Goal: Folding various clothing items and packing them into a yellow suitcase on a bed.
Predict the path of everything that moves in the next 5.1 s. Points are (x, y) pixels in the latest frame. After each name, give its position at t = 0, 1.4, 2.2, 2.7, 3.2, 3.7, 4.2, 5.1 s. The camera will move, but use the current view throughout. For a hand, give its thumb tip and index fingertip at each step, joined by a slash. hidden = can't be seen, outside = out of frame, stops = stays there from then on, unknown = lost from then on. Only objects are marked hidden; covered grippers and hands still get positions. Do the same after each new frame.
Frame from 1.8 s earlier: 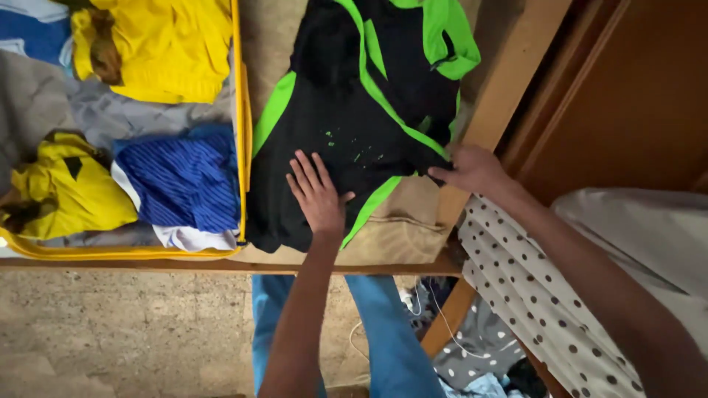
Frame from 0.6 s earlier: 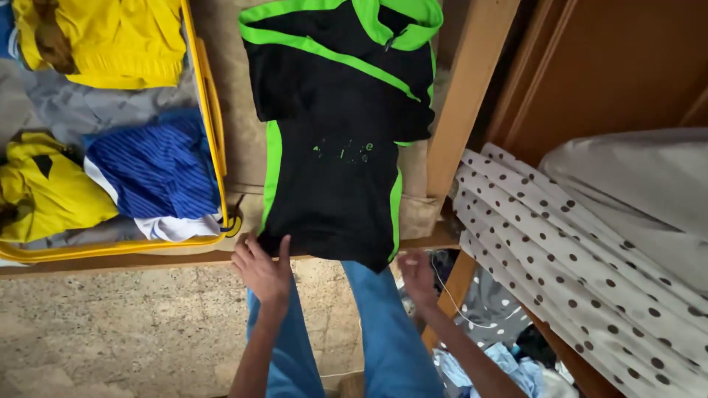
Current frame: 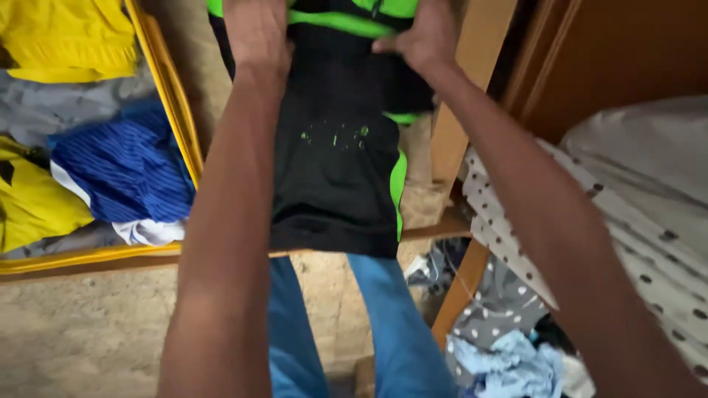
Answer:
black shirt with neon green trim: (332, 116) (334, 197) (331, 196) (309, 205) (252, 214) (265, 192) (278, 225) (277, 216)
left hand: (294, 51)/outside (286, 206)/(249, 180) (279, 208)/(246, 195) (269, 227)/(232, 211) (253, 279)/(241, 264) (246, 242)/(257, 218) (262, 237)/(247, 195) (273, 278)/(245, 252)
right hand: (378, 47)/outside (373, 211)/(392, 198) (387, 212)/(386, 204) (332, 241)/(342, 225) (263, 264)/(284, 231) (292, 250)/(277, 219) (300, 247)/(306, 210) (333, 250)/(306, 235)

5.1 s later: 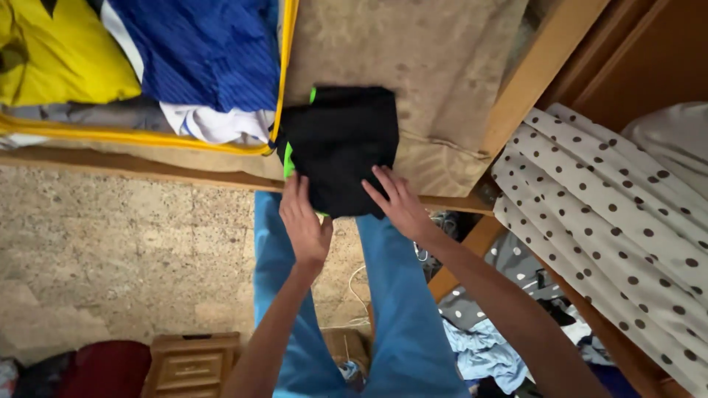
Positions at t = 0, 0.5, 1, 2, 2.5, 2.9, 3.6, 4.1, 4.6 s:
black shirt with neon green trim: (343, 149) (338, 158) (343, 156) (349, 130) (367, 109) (378, 133) (122, 66) (126, 44) (153, 0)
left hand: (327, 217)/(310, 178) (290, 215)/(290, 205) (290, 199)/(311, 201) (364, 173)/(329, 121) (369, 140)/(307, 79) (359, 174)/(317, 106) (110, 109)/(56, 84) (168, 119)/(112, 62) (185, 74)/(123, 4)
right hand: (388, 202)/(366, 179) (379, 219)/(373, 192) (384, 218)/(388, 186) (381, 135)/(395, 118) (378, 135)/(383, 129) (390, 178)/(385, 162) (125, 72)/(166, 36) (156, 103)/(137, 17) (187, 81)/outside

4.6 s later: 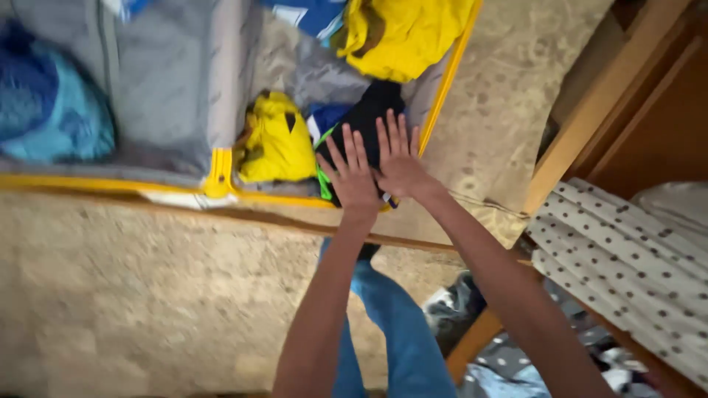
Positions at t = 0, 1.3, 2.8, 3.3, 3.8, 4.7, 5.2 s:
black shirt with neon green trim: (365, 130) hidden hidden hidden hidden (480, 120) (480, 120)
left hand: (371, 169)/(355, 134) outside outside outside outside outside outside

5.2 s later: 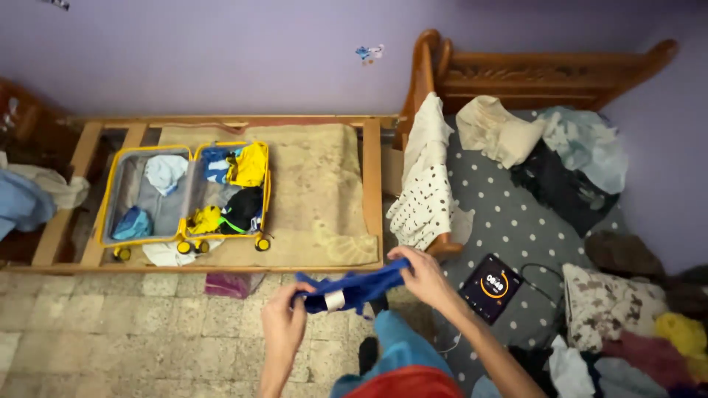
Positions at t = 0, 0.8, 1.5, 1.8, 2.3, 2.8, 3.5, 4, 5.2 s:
royal blue shorts with white stripes: (350, 289) (303, 224) (252, 195) (281, 187) (295, 172) (271, 149) (270, 161) (268, 149) (287, 141)
left hand: (294, 300)/(303, 290) (259, 247)/(248, 223) (198, 248)/(214, 198) (227, 224)/(230, 197) (274, 190)/(274, 163) (230, 160)/(232, 146) (221, 162)/(231, 147) (212, 156)/(218, 150) (280, 157)/(278, 119)
right hand: (397, 271)/(388, 255) (351, 202)/(345, 189) (300, 175)/(289, 177) (305, 169)/(296, 172) (291, 153)/(288, 132) (304, 135)/(309, 133) (311, 153)/(319, 145) (313, 128)/(311, 123) (268, 111)/(262, 89)

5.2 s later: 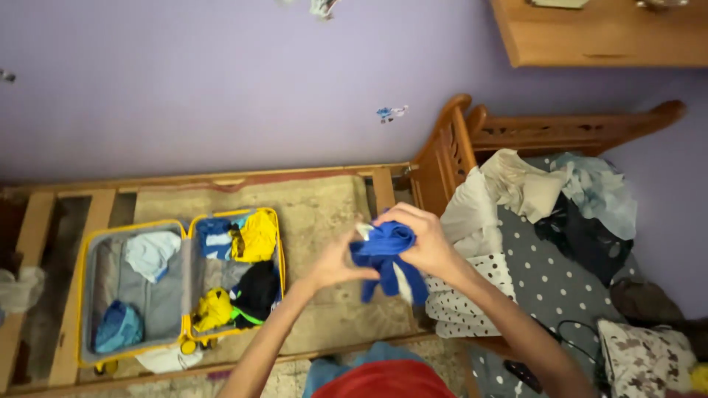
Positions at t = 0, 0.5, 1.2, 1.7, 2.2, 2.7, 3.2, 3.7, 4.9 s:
royal blue shorts with white stripes: (387, 258) (371, 290) (333, 219) (317, 262) (314, 267) (313, 263) (310, 274) (315, 286) (328, 295)
left hand: (374, 272)/(361, 221) (327, 284)/(328, 275) (290, 246)/(290, 237) (297, 316)/(297, 314) (319, 264)/(318, 248) (322, 247)/(321, 240) (306, 276)/(304, 267) (296, 276)/(297, 274) (299, 315)/(290, 311)
right hand: (387, 243)/(380, 220) (417, 273)/(418, 264) (384, 225)/(372, 215) (358, 297)/(350, 284) (345, 245)/(349, 233) (348, 244)/(349, 237) (338, 297)/(339, 282) (306, 273)/(305, 267) (357, 294)/(363, 291)

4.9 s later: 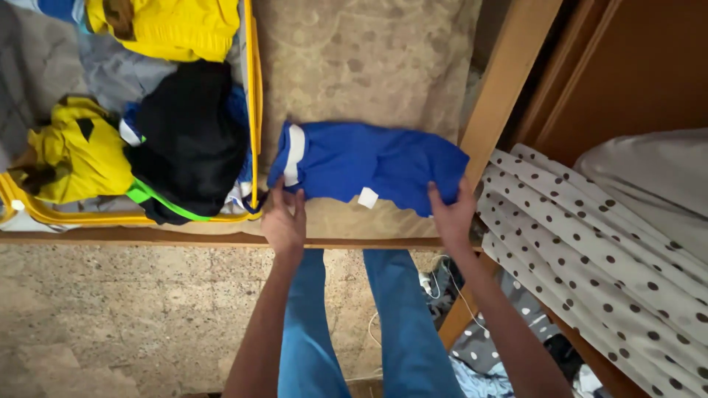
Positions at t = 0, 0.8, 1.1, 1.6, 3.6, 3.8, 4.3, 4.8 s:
royal blue shorts with white stripes: (368, 166) (323, 150) (317, 186) (91, 242) hidden hidden hidden hidden
left hand: (301, 191)/(282, 176) (316, 176)/(275, 181) (311, 218)/(306, 217) (95, 293)/(86, 271) outside outside outside outside
right hand: (431, 183)/(443, 179) (331, 168)/(353, 148) (336, 196)/(342, 179) (123, 251)/(132, 217) outside outside outside outside

